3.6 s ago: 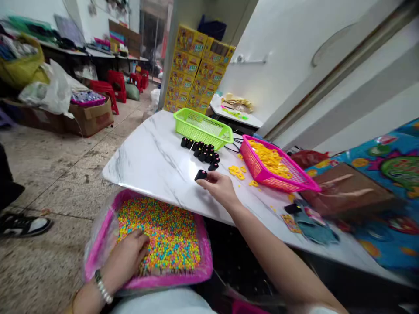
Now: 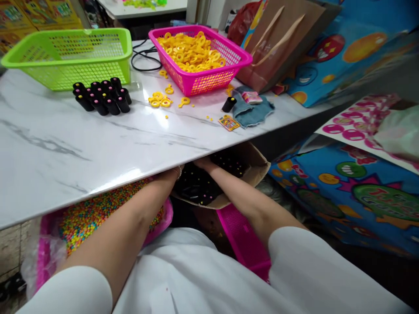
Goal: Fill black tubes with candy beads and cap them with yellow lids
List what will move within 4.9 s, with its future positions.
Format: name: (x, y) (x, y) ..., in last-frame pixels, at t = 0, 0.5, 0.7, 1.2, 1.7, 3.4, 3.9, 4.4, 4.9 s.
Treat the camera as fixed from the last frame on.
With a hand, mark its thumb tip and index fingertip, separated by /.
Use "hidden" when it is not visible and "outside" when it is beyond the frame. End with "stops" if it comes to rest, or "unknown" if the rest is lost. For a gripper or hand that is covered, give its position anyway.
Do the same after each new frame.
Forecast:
bunch of black tubes: hidden hidden hidden (202, 186) (151, 197) hidden hidden (102, 216) (102, 216)
black tube with pink tip: hidden hidden hidden hidden hidden (98, 205) (79, 215) (47, 232) outside

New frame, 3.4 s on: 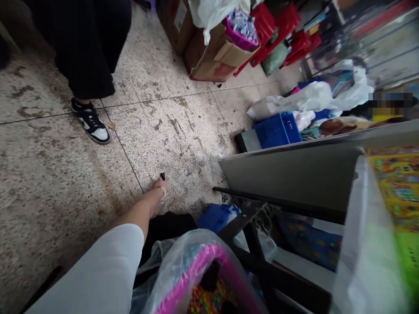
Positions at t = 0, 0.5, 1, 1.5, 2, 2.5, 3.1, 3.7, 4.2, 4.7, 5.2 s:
black tube with pink tip: (162, 176) (158, 177) (151, 178) hidden hidden hidden hidden hidden hidden hidden hidden

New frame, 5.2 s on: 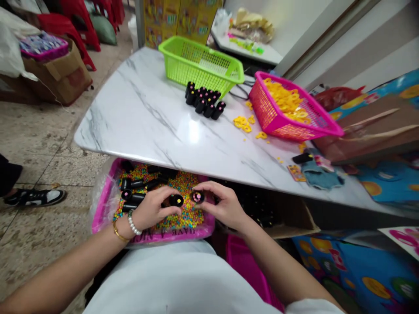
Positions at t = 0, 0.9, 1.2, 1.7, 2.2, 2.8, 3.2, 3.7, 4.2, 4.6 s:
black tube with pink tip: (198, 197) (194, 191) (205, 181) (207, 129) stops
black tube with yellow tip: (175, 201) (178, 197) (179, 198) (177, 194) (181, 197) (189, 192) (180, 204) (185, 198) (206, 149) (208, 130)
black tube with pink tip: hidden hidden hidden hidden hidden hidden (168, 206) (165, 199) (171, 201) (169, 196)
left hand: (182, 213)/(179, 199) (184, 207)/(183, 193) (184, 208)/(185, 193) (181, 201)/(180, 191) (178, 202)/(180, 193) (172, 211)/(177, 200) (174, 212)/(174, 200) (173, 205)/(171, 197) (173, 208)/(176, 191) (169, 205)/(167, 194)
right hand: (196, 203)/(195, 191) (197, 194)/(190, 185) (200, 190)/(199, 175) (204, 135)/(208, 129) (181, 204)/(179, 190) (188, 195)/(183, 187) (181, 208)/(175, 200) (188, 203)/(182, 197) (204, 152)/(206, 144) (182, 192)/(182, 177)

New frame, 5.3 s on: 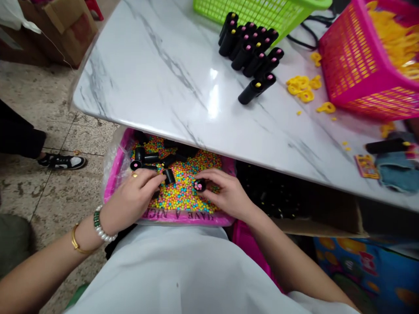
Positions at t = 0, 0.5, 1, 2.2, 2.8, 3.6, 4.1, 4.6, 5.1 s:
black tube with pink tip: (200, 185) (207, 184) (266, 122) (262, 107) (262, 107) (262, 107) (262, 107) (266, 87) (264, 80)
black tube with yellow tip: (170, 177) (183, 183) (195, 179) (184, 196) (218, 176) (221, 171) (263, 117) (255, 95) (251, 84)
black tube with pink tip: hidden hidden hidden (154, 191) (184, 184) (198, 175) (196, 177) (193, 177) (192, 169)
left hand: (157, 188)/(167, 179) (177, 184)/(183, 182) (194, 186)/(198, 173) (151, 196)/(158, 182) (189, 193)/(189, 180) (202, 185)/(203, 172) (198, 185)/(200, 174) (195, 184)/(198, 172) (192, 180)/(194, 168)
right hand: (199, 190)/(192, 182) (209, 186)/(203, 177) (256, 131)/(269, 117) (189, 200)/(177, 195) (223, 182)/(216, 168) (230, 174)/(220, 161) (258, 123)/(266, 101) (249, 102)/(256, 89) (240, 95)/(280, 67)

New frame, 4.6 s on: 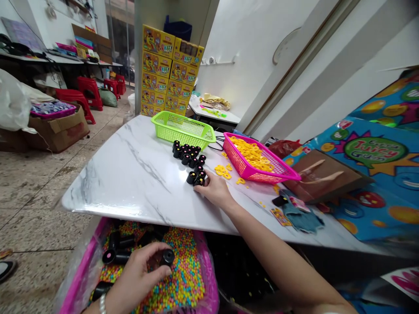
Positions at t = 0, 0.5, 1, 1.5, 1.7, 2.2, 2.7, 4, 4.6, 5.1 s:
black tube with pink tip: (166, 257) (165, 248) (169, 256) (175, 256) (169, 265) (163, 277) (207, 211) (206, 181) stops
black tube with yellow tip: hidden hidden hidden hidden hidden (139, 264) (158, 257) hidden (185, 266) (178, 252)
black tube with yellow tip: hidden hidden hidden hidden hidden hidden hidden hidden (153, 257) (153, 269)
left hand: (168, 267)/(171, 250) (166, 262)/(167, 246) (168, 264)/(164, 260) (135, 260)/(135, 259) (136, 271)/(140, 257) (139, 268)/(140, 260) (160, 270)/(166, 255) (154, 243)/(151, 229) (157, 261)/(158, 249) (160, 278)/(159, 263)
right hand: (197, 186)/(199, 178) (190, 182)/(207, 168) (167, 261)/(163, 252) (182, 258)/(170, 251) (172, 265)/(166, 261) (170, 275)/(159, 272) (202, 222)/(204, 209) (178, 277)/(167, 274) (193, 270)/(189, 253) (192, 254)/(178, 245)

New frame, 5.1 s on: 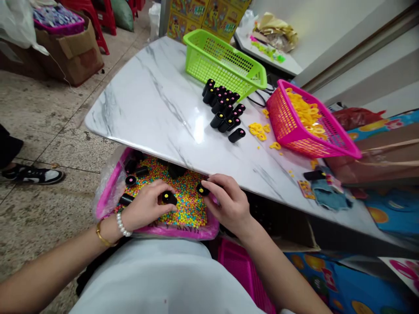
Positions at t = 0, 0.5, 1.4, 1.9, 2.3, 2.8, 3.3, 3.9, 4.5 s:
black tube with yellow tip: (203, 188) (198, 191) (241, 140) (241, 140) (241, 140) (241, 140) (241, 140) (241, 140) (280, 168)
black tube with yellow tip: (169, 198) (180, 200) (175, 194) (187, 196) (190, 201) (225, 171) (235, 147) stops
black tube: (126, 201) (126, 201) (126, 201) (126, 201) (132, 200) (137, 199) (165, 195) (188, 197) (206, 203)
left hand: (176, 205)/(175, 195) (186, 205)/(190, 191) (179, 204)/(181, 192) (164, 204)/(162, 201) (162, 199)/(161, 195) (134, 199)/(141, 198) (167, 201)/(170, 190) (176, 203)/(179, 191) (199, 215)/(198, 204)
right hand: (209, 194)/(199, 184) (204, 195)/(194, 185) (237, 157)/(247, 148) (187, 201)/(184, 198) (190, 204)/(187, 198) (224, 178)/(228, 170) (235, 171)/(246, 157) (196, 203)/(190, 191) (265, 165)/(269, 156)

